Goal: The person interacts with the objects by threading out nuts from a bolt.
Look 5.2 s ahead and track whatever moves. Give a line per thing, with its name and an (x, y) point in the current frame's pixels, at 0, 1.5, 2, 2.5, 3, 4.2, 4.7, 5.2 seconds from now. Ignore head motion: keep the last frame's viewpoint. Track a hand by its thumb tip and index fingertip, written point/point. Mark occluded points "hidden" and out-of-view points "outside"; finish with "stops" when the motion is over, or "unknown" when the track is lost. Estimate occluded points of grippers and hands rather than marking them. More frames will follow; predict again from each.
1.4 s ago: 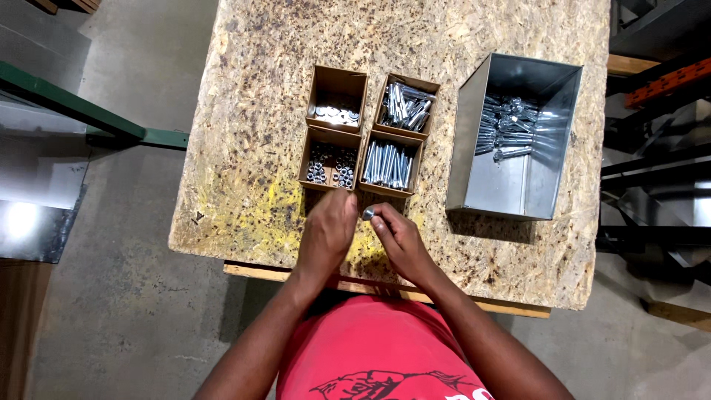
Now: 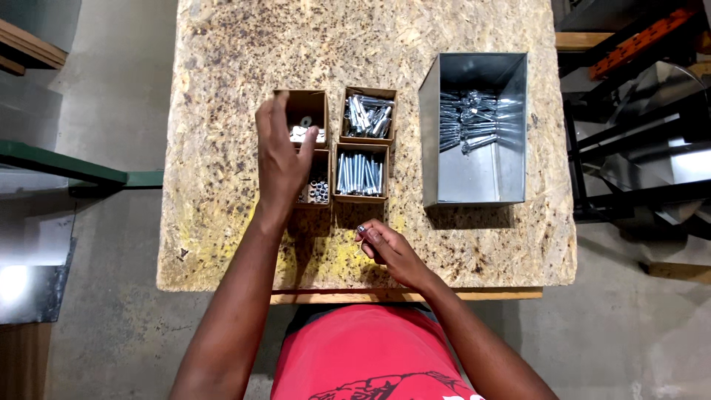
steel bolt: (363, 231) (386, 234) (384, 169) hidden hidden hidden hidden hidden
steel bolt: hidden hidden hidden hidden (471, 147) (373, 244) (361, 252) (356, 244)
flat steel washer: hidden hidden hidden hidden (467, 147) (371, 243) (360, 252) (354, 244)
steel hex nut: hidden hidden hidden hidden (464, 147) (369, 244) (357, 251) (350, 245)
metal anchor sleeve: (366, 233) (356, 127) hidden hidden hidden hidden hidden hidden
left hand: (314, 132)/(288, 93) (361, 143)/(357, 136) (345, 219)/(347, 211) (347, 234)/(347, 226) (343, 245)/(346, 237) (369, 256)/(369, 250) (356, 256)/(359, 248) (342, 251)/(346, 231)
right hand: (371, 231)/(356, 239) (388, 244)/(376, 238) (382, 182)/(385, 167) (389, 181)/(401, 163) (470, 158)/(468, 141) (379, 242)/(371, 242) (361, 251)/(355, 260) (359, 241)/(350, 247)

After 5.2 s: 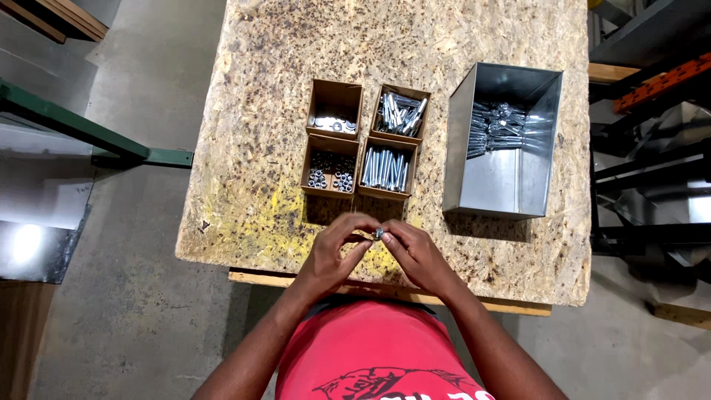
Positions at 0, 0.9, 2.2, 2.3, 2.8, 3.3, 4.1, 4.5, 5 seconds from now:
steel bolt: (381, 234) (372, 244) (369, 232) (370, 233) (368, 232) (378, 225) (405, 227) (421, 234) (416, 191)
steel hex nut: (375, 234) (366, 243) (329, 169) hidden hidden hidden hidden hidden hidden
metal anchor sleeve: hidden hidden hidden hidden hidden (380, 226) (409, 138) (396, 124) hidden
left hand: (367, 238)/(374, 220) (369, 239)/(368, 238) (331, 180)/(330, 162) (337, 179)/(330, 150) (368, 238)/(376, 224) (342, 122)/(339, 98) (416, 138)/(413, 143) (398, 127)/(388, 118) (367, 213)/(362, 200)
right hand: (384, 231)/(374, 237) (375, 241)/(366, 247) (375, 233)/(362, 239) (377, 233)/(362, 238) (370, 230)/(357, 234) (383, 230)/(372, 228) (400, 233)/(401, 209) (413, 241)/(409, 225) (411, 201)/(415, 190)

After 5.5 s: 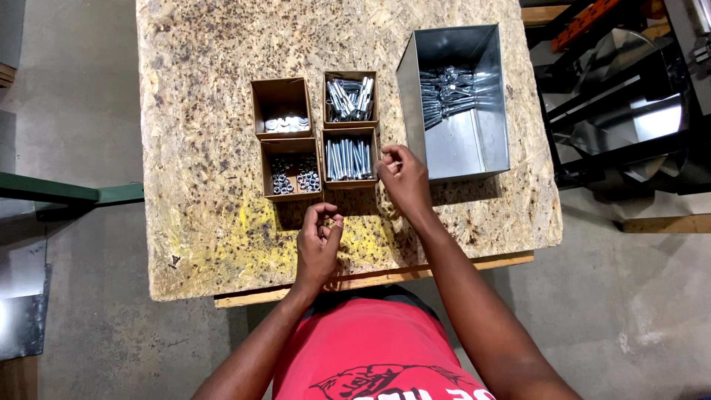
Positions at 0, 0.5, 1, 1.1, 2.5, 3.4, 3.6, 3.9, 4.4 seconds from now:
steel bolt: hidden hidden (439, 123) (445, 120) (340, 215) (330, 219) stops
flat steel washer: hidden hidden (437, 123) (444, 119) (339, 216) (332, 215) stops
steel hex nut: hidden hidden (435, 124) (443, 118) (335, 217) (328, 219) (327, 216) (326, 216) hidden
left hand: (340, 224)/(335, 210) (343, 233)/(344, 227) (353, 230)/(355, 226) (355, 226)/(359, 224) (323, 218)/(324, 206) (326, 213)/(330, 208) (319, 213)/(329, 207) (316, 215)/(324, 206) (325, 211)/(322, 220)
right hand: (377, 166)/(382, 153) (432, 131)/(427, 121) (432, 137)/(435, 135) (437, 135)/(437, 132) (345, 213)/(335, 221) (336, 217)/(326, 226) (336, 214)/(328, 223) (334, 211)/(325, 222) (332, 217)/(320, 226)

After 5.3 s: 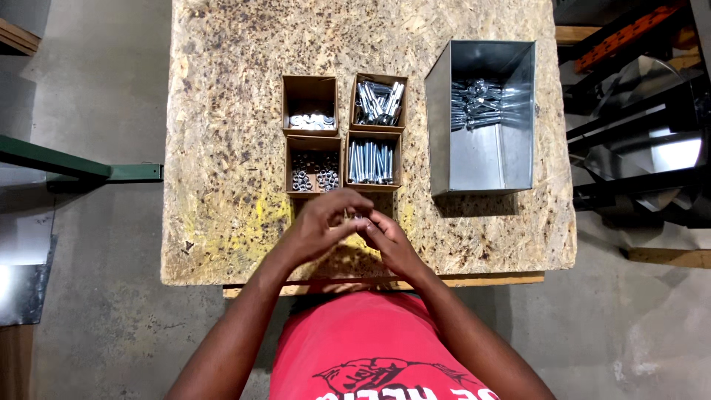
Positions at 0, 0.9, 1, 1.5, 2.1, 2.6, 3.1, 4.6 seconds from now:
steel bolt: (362, 222) (387, 210) (397, 215) (393, 209) (403, 227) (402, 170) hidden hidden
metal anchor sleeve: hidden (387, 212) (396, 211) (391, 192) hidden hidden hidden hidden
left hand: (363, 217)/(364, 202) (387, 195)/(384, 180) (397, 215)/(390, 194) (399, 182)/(379, 156) (379, 145)/(372, 126) (361, 228)/(364, 215) (360, 236)/(362, 222) (385, 250)/(388, 238)
right hand: (363, 215)/(346, 218) (394, 212)/(378, 204) (401, 209)/(386, 196) (399, 219)/(393, 203) (401, 230)/(393, 221) (400, 178)/(399, 171) (409, 160)/(406, 150) (462, 155)/(457, 157)

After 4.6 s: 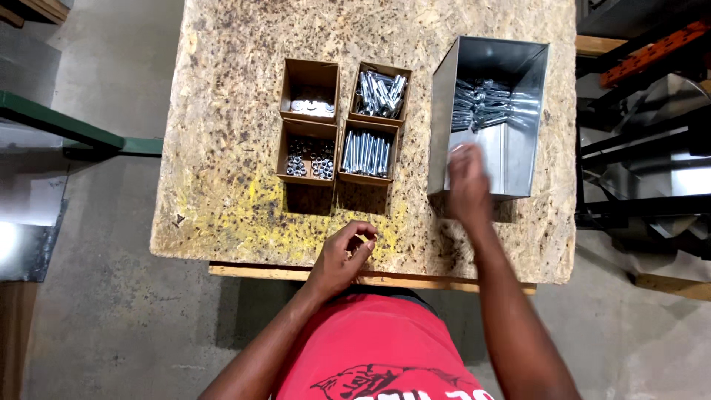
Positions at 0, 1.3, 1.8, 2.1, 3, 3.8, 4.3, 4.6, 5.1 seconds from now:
steel bolt: (459, 152) (338, 235) (340, 221) (337, 226) hidden hidden hidden hidden (329, 209)
flat steel washer: hidden (337, 235) (340, 220) (336, 226) hidden hidden hidden hidden (330, 207)
steel hex nut: hidden (335, 235) (336, 221) (333, 228) hidden hidden hidden hidden (325, 207)
left hand: (371, 242)/(375, 230) (332, 232)/(336, 253) (323, 221)/(330, 219) (317, 220)/(319, 208) (328, 223)/(320, 227) (315, 228)/(326, 220) (323, 216)/(320, 214) (330, 201)/(314, 209) (321, 197)/(319, 193)
right hand: (457, 152)/(454, 155) (339, 244)/(336, 239) (344, 227)/(334, 225) (340, 230)/(330, 229) (330, 229)/(320, 228) (330, 223)/(318, 223) (321, 223)/(312, 219) (325, 217)/(313, 218) (332, 210)/(319, 208)

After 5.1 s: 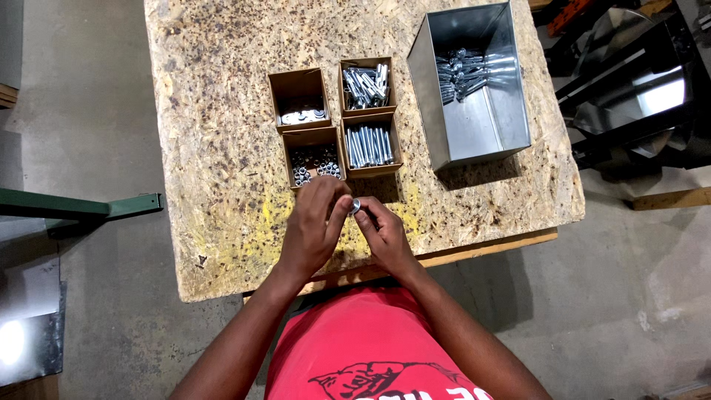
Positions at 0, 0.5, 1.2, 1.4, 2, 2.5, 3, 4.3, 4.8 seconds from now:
steel bolt: (355, 207) (350, 206) (354, 200) (360, 201) (382, 176) (406, 185) (409, 161) hidden hidden
steel anchor bolt with nut: hidden hidden hidden hidden hidden hidden hidden (467, 90) (483, 89)
metal anchor sleeve: hidden hidden hidden (363, 203) (381, 173) (366, 75) hidden hidden hidden
left hand: (348, 196)/(341, 194) (340, 196)/(342, 194) (352, 203)/(350, 190) (336, 151)/(331, 139) (382, 179)/(384, 181) (371, 74)/(365, 86) (361, 124)/(361, 127) (413, 226)/(416, 223) (419, 221)/(424, 217)
right hand: (359, 208)/(344, 209) (354, 210)/(341, 207) (353, 205)/(347, 208) (359, 205)/(352, 207) (387, 182)/(377, 161) (403, 188)/(396, 170) (407, 162)/(402, 154) (470, 102)/(464, 82) (471, 103)/(479, 92)

